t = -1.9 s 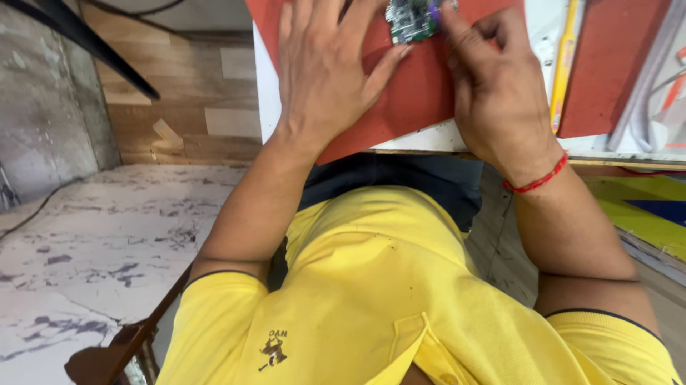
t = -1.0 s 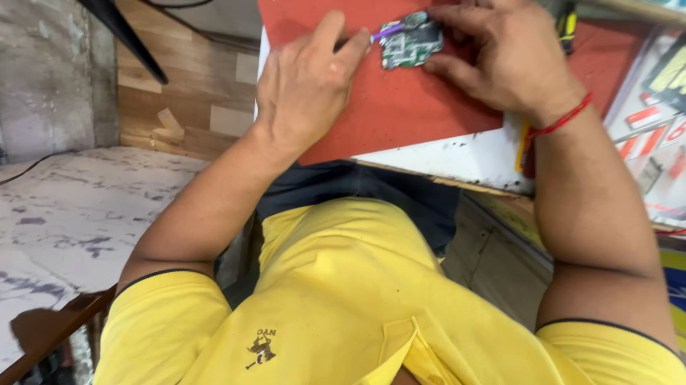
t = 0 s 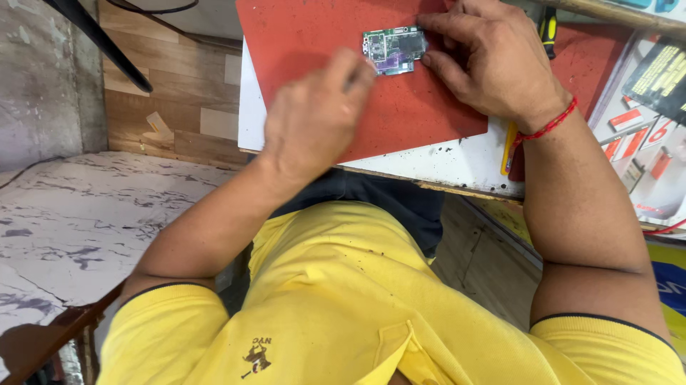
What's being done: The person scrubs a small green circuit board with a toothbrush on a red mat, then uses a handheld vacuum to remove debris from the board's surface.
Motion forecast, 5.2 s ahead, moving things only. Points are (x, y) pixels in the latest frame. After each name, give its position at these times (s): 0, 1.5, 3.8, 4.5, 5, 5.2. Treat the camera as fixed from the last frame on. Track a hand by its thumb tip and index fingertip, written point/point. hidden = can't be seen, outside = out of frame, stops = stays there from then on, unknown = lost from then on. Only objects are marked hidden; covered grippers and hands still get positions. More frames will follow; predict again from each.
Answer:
purple and teal toothbrush: (359, 73) (327, 42) (364, 15) stops
small green circuit board: (393, 50) (398, 30) (400, 43) (400, 43) (410, 44) (407, 54)
black handheld nozzle tool with hose: hidden hidden hidden (291, 103) (247, 55) (256, 59)
left hand: (355, 73)/(361, 58) (331, 65)/(331, 56) (233, 34)/outside (363, 132)/(355, 73) (342, 42)/(345, 32) (339, 36)/(338, 16)
right hand: (436, 57)/(429, 26) (424, 66)/(424, 23) (438, 63)/(482, 7) (365, 114)/(396, 50) (436, 65)/(438, 28) (435, 64)/(433, 32)

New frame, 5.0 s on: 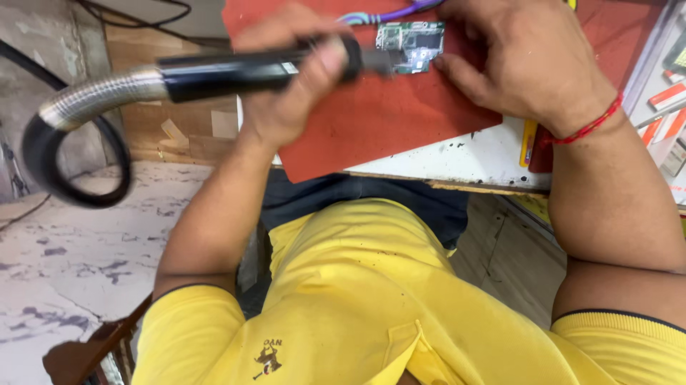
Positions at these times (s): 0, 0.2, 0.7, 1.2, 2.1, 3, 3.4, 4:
small green circuit board: (409, 45) (407, 55) (407, 49) (409, 63) (401, 43) (399, 48) (399, 55) (398, 57)
black handheld nozzle tool with hose: (236, 74) (245, 77) (235, 82) (248, 76) (247, 69) (252, 79) (247, 86) (268, 101)
left hand: (335, 50)/(339, 36) (330, 44)/(330, 19) (330, 54)/(336, 36) (342, 50)/(346, 36) (344, 42)/(338, 20) (353, 62)/(341, 26) (343, 52)/(332, 27) (346, 63)/(337, 36)
right hand: (443, 59)/(442, 18) (441, 57)/(438, 23) (437, 58)/(428, 17) (438, 60)/(427, 17) (434, 44)/(436, 11) (437, 46)/(436, 12) (433, 54)/(427, 13) (431, 56)/(425, 16)

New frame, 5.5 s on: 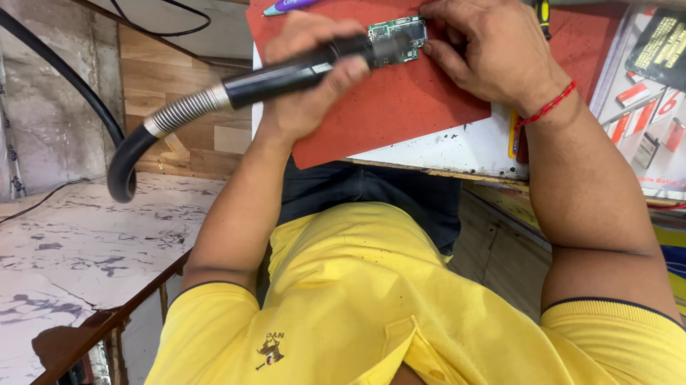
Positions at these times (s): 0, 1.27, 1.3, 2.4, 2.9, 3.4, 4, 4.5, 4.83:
right hand: (429, 46)/(425, 13) (431, 45)/(422, 11) (431, 45)/(421, 10) (431, 44)/(445, 31) (440, 43)/(453, 33) (439, 43)/(454, 34) (437, 43)/(449, 31) (441, 43)/(455, 35) (438, 47)/(456, 41)

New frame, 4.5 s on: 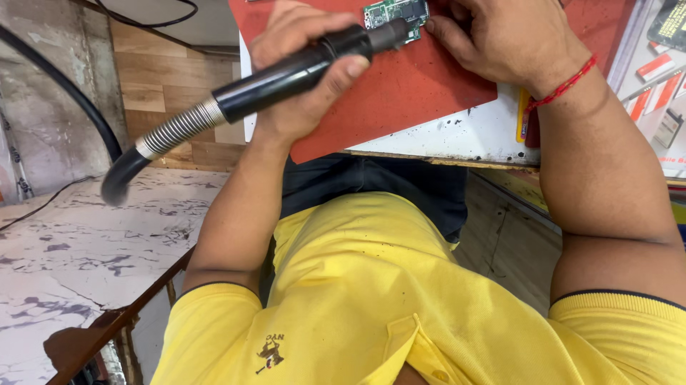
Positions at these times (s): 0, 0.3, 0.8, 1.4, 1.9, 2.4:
black handheld nozzle tool with hose: (271, 83) (262, 67) (251, 70) (266, 80) (277, 80) (267, 75)
left hand: (357, 51)/(340, 16) (362, 49)/(343, 17) (344, 33)/(328, 19) (358, 55)/(343, 23) (371, 69)/(354, 29) (359, 50)/(334, 23)

